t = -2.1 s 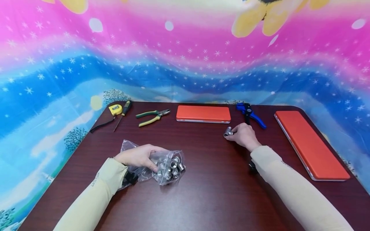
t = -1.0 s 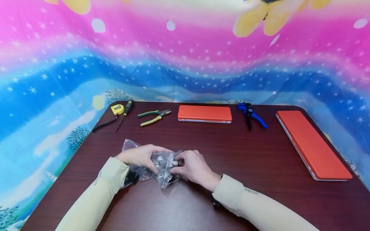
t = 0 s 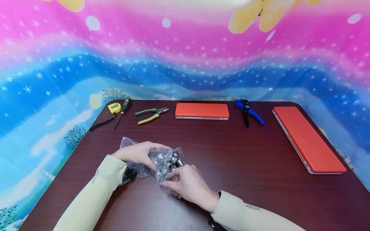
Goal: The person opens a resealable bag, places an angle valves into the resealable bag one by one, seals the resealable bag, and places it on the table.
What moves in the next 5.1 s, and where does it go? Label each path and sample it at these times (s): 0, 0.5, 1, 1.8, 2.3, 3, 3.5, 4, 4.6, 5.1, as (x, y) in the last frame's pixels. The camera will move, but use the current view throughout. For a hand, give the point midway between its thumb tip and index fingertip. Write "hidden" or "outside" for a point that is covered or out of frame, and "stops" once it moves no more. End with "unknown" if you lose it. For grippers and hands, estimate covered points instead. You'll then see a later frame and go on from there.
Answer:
clear resealable plastic bag: (155, 164) (152, 166) (151, 167) (213, 139) (214, 140) (216, 140) (218, 137) (221, 141) (221, 152) (219, 151)
left hand: (163, 160) (164, 154) (175, 151) (185, 109) (190, 110) (188, 112) (187, 113) (201, 126) (210, 136) (203, 129)
right hand: (160, 183) (158, 185) (166, 182) (242, 120) (241, 118) (245, 114) (248, 113) (229, 120) (221, 137) (228, 133)

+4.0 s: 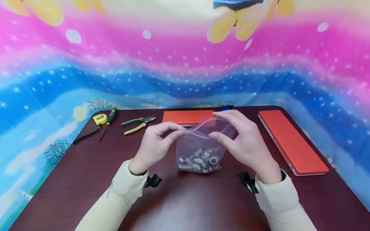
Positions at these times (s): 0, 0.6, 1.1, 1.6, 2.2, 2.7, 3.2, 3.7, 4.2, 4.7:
clear resealable plastic bag: (201, 147) (201, 158) (199, 158) (208, 158) (207, 165) (209, 167) (209, 167) (208, 167) (203, 166) (199, 166)
left hand: (182, 133) (190, 143) (183, 136) (183, 135) (189, 141) (193, 146) (194, 147) (192, 147) (185, 143) (179, 139)
right hand: (209, 126) (200, 144) (208, 139) (217, 135) (204, 149) (198, 148) (197, 149) (198, 150) (202, 148) (206, 146)

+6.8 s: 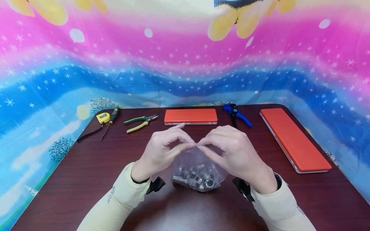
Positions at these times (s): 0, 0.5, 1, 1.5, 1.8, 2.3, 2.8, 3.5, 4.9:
clear resealable plastic bag: (198, 166) (199, 164) (200, 163) (200, 161) (199, 160) (199, 160) (197, 159) (196, 158) (198, 175)
left hand: (192, 146) (188, 142) (185, 139) (181, 136) (179, 134) (178, 134) (177, 133) (173, 130) (172, 136)
right hand: (195, 146) (199, 146) (205, 143) (213, 142) (216, 143) (219, 143) (222, 143) (228, 141) (224, 136)

